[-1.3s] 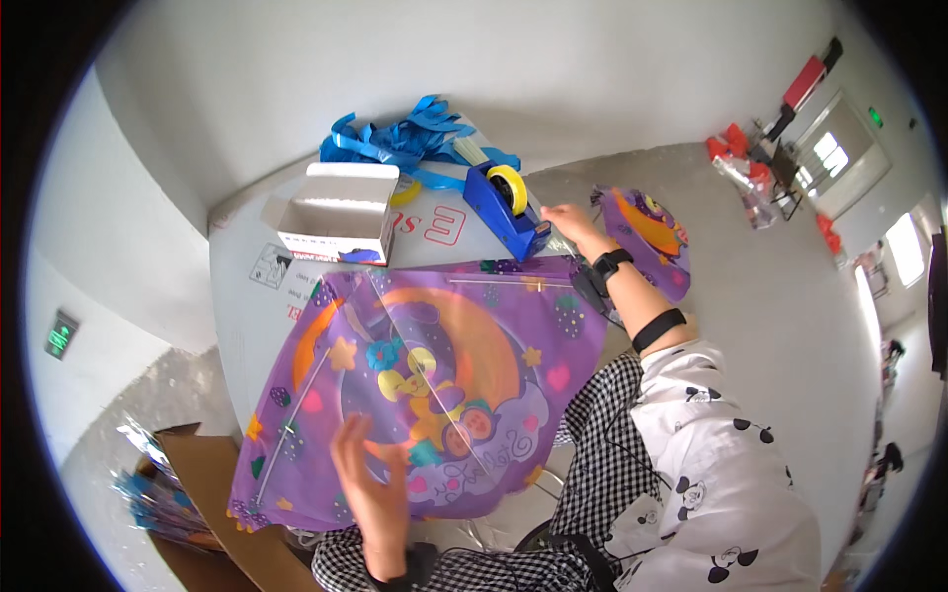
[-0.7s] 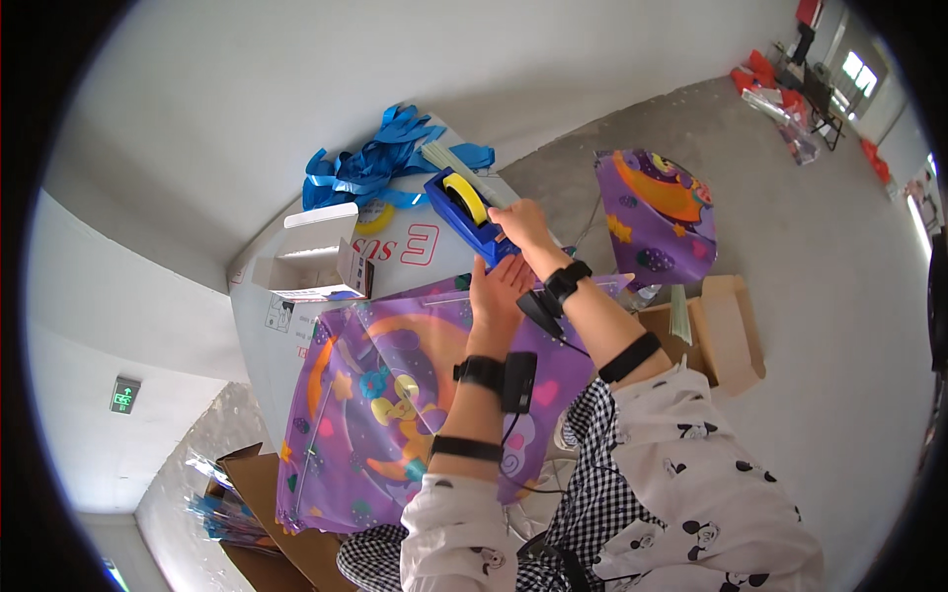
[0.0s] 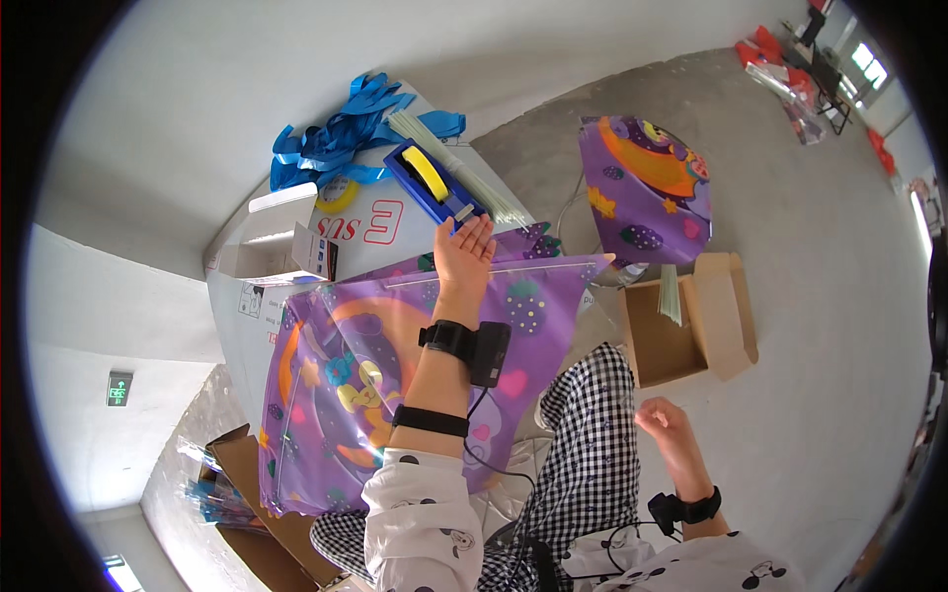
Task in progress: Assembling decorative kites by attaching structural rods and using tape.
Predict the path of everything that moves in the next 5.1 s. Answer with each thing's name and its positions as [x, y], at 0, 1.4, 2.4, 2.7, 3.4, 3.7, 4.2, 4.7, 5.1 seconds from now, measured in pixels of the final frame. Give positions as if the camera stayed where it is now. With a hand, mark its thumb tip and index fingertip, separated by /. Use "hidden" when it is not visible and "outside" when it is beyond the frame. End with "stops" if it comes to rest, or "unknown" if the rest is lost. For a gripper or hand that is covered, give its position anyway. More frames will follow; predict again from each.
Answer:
purple cartoon kite: [379, 391] [379, 391] [379, 391] [379, 391] [379, 391] [387, 402] [396, 398] stops
long strip of clear tape: hidden [342, 535] [285, 454] [288, 449] [293, 443] [297, 441] [303, 439] stops
left hand: [450, 218]/[479, 216] [251, 571]/[230, 551] [275, 520]/[276, 521] [271, 523]/[273, 522] [276, 516]/[276, 515] [278, 513]/[279, 514] [284, 509]/[283, 512] [291, 506]/[289, 511] [292, 503]/[290, 510]
right hand: [637, 414]/[638, 418] [498, 459]/[497, 452] [313, 367]/[314, 366] [316, 357]/[318, 354] [320, 340]/[324, 339] [322, 338]/[326, 338] [335, 330]/[328, 321] stops

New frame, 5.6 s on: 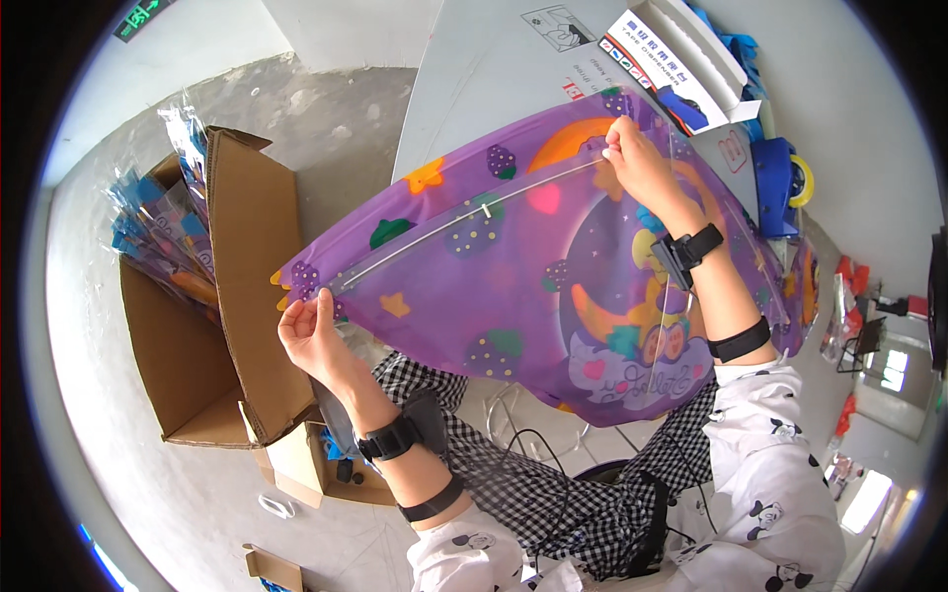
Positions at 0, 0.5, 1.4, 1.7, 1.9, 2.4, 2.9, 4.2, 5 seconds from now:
left hand: [323, 291]/[303, 298] [323, 292]/[302, 301] [329, 287]/[307, 299] [330, 286]/[309, 298] [332, 285]/[310, 297] [333, 286]/[309, 297] [329, 289]/[308, 300] [326, 290]/[311, 298] [295, 316]/[312, 301]
right hand: [609, 148]/[617, 138] [605, 150]/[615, 141] [615, 148]/[614, 144] [616, 148]/[615, 145] [615, 148]/[616, 144] [439, 217]/[417, 208] [491, 197]/[476, 187] [393, 248]/[383, 239] [338, 301]/[351, 285]

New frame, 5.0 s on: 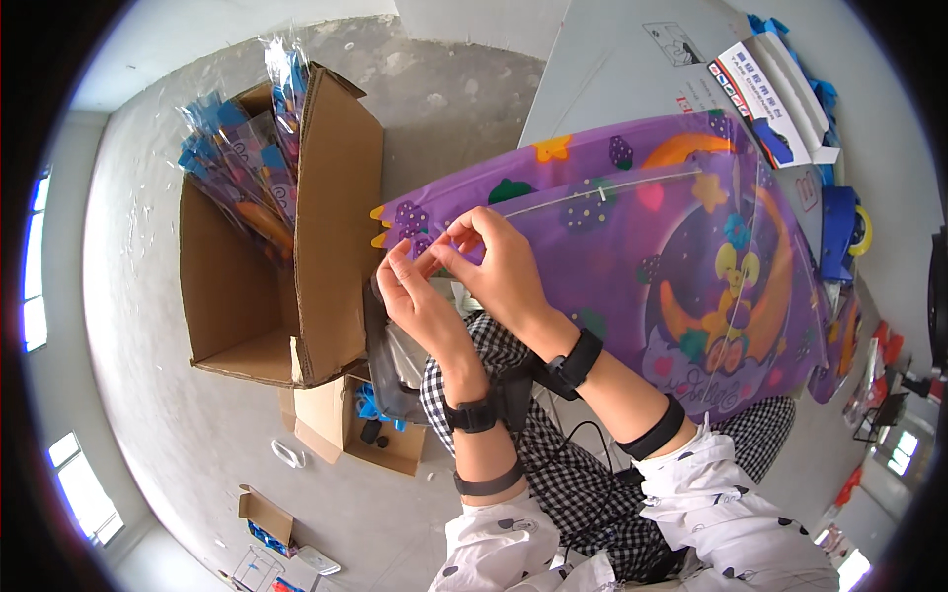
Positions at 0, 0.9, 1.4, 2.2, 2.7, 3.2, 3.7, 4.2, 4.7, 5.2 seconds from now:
left hand: [393, 254]/[410, 244] [428, 226]/[439, 231] [438, 231]/[444, 232] [426, 239]/[427, 248] [425, 239]/[425, 248] [422, 236]/[420, 242] [467, 236]/[446, 220] [445, 242]/[427, 237] [445, 236]/[425, 231] [435, 238]/[420, 233]
right hand: [442, 248]/[459, 235] [460, 243]/[470, 241] [465, 236]/[472, 229] [486, 223]/[491, 220] [482, 217]/[490, 218] [486, 212]/[496, 214] [463, 229]/[483, 227] [523, 278]/[517, 255] [489, 254]/[466, 234] [478, 262]/[459, 237]

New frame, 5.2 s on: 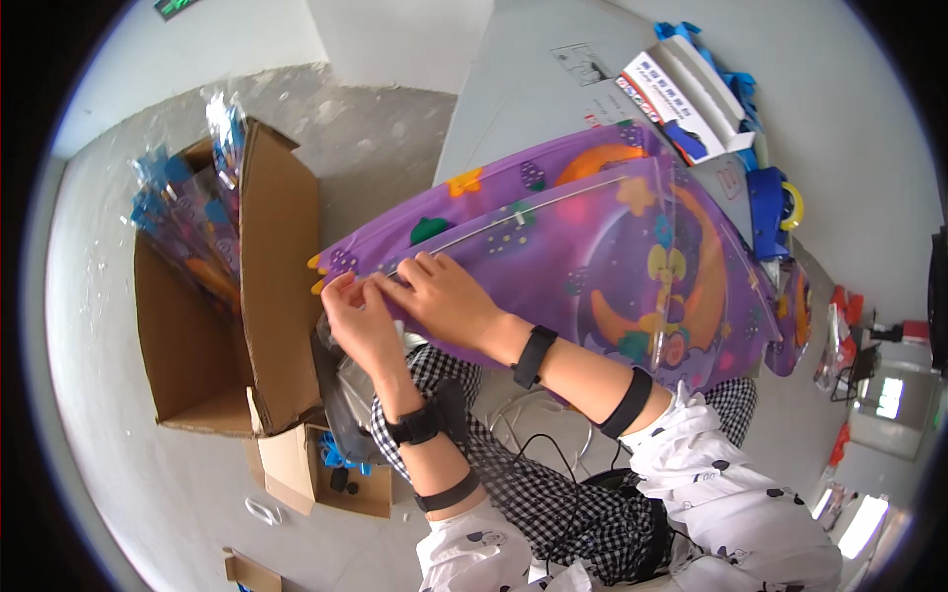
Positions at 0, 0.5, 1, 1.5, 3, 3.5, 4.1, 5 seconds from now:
purple cartoon kite: [640, 281] [643, 290] [631, 287] [601, 276] [652, 302] [661, 303] [653, 309] [649, 306]
long strip of clear tape: [501, 219] [488, 222] [469, 203] hidden hidden hidden hidden hidden
thin white kite rod: hidden hidden hidden [770, 230] [698, 278] [667, 335] [562, 327] [563, 314]
left hand: [367, 280]/[353, 276] [360, 273]/[339, 270] [349, 263]/[320, 264] [365, 298]/[334, 296] [421, 297]/[382, 293] [436, 305]/[407, 302] [426, 309]/[400, 306] [418, 313]/[408, 311]
right hand: [408, 298]/[387, 276] [719, 238]/[722, 223] [730, 300]/[738, 282] [770, 276]/[772, 279] [699, 287]/[708, 283] [620, 311]/[615, 299] [466, 298]/[450, 284] [464, 310]/[442, 304]

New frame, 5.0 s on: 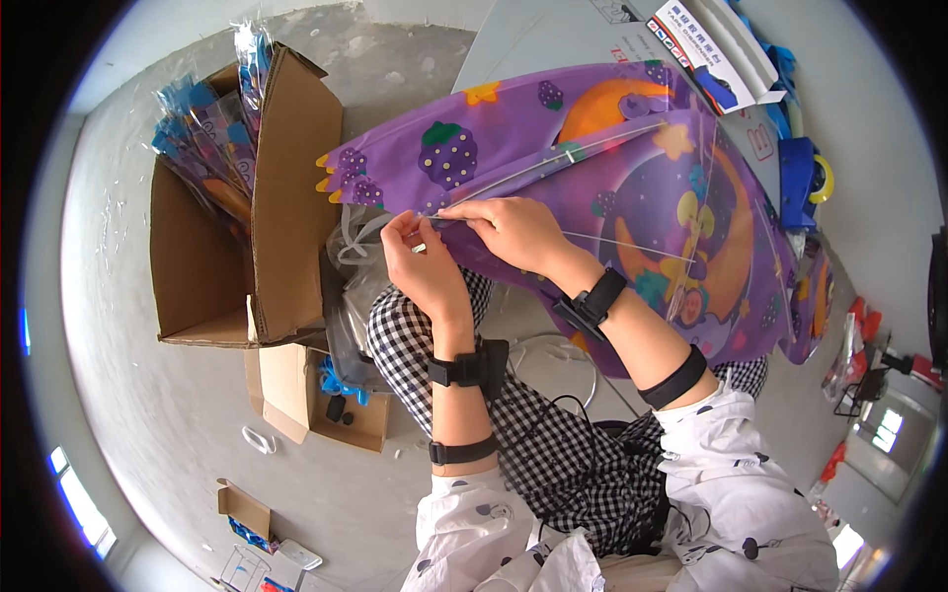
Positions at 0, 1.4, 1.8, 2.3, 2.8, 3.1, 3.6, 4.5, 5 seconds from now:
purple cartoon kite: [667, 243] [667, 246] [667, 242] [669, 235] [669, 237] [659, 228] stops
thin white kite rod: [575, 235] [571, 238] [596, 239] [773, 256] hidden hidden hidden hidden hidden
short piece of clear tape: hidden hidden hidden hidden [534, 128] [536, 125] [511, 134] [583, 115] [605, 123]
left hand: [424, 220]/[414, 217] [394, 223]/[389, 227] [389, 205]/[339, 216] [421, 143]/[365, 129] [539, 127]/[527, 97] [537, 129]/[530, 105] [514, 137]/[507, 103] [572, 135]/[573, 105] [592, 138]/[579, 95]
right hand: [472, 220]/[450, 213] [469, 221]/[446, 211] [504, 203]/[490, 166] [775, 261]/[775, 258] [658, 199]/[654, 173] [571, 158]/[561, 132] [626, 151]/[621, 132] [610, 117]/[596, 115] [623, 130]/[622, 134]

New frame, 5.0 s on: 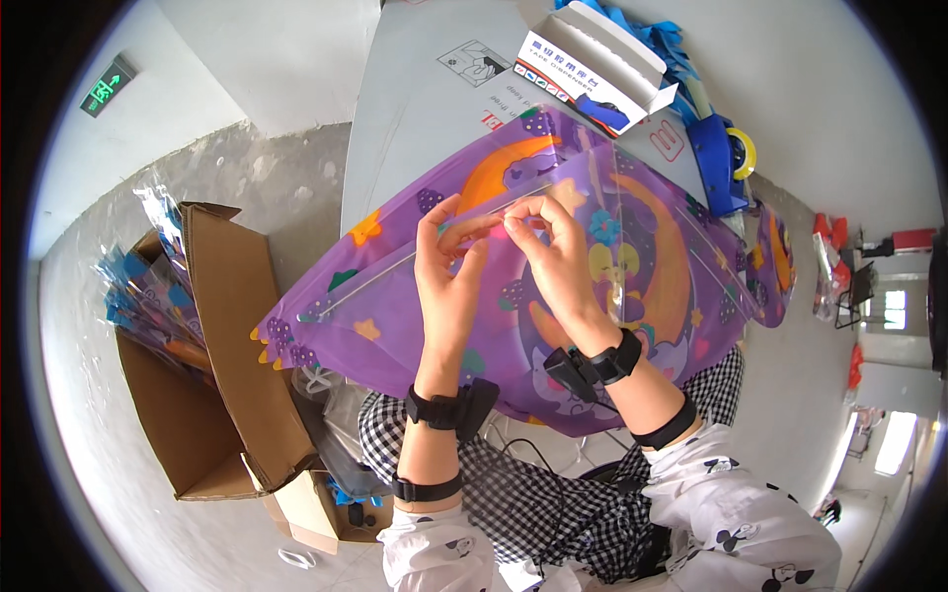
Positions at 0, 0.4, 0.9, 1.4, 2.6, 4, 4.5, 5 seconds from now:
short piece of clear tape: [489, 221] [503, 210] [487, 212] [464, 228] [473, 222] [490, 213] hidden hidden
left hand: [480, 243]/[456, 199] [426, 243]/[390, 200] [433, 249]/[428, 227] [470, 273]/[465, 261] [482, 282]/[475, 234] [473, 271]/[470, 225] [447, 272]/[450, 221] [553, 363]/[558, 334]
right hand: [508, 221]/[510, 223] [520, 214]/[517, 217] [497, 210]/[499, 203] [476, 219]/[477, 214] [479, 213]/[478, 210] [520, 205]/[523, 196] [741, 189]/[740, 189] [729, 176]/[723, 180]

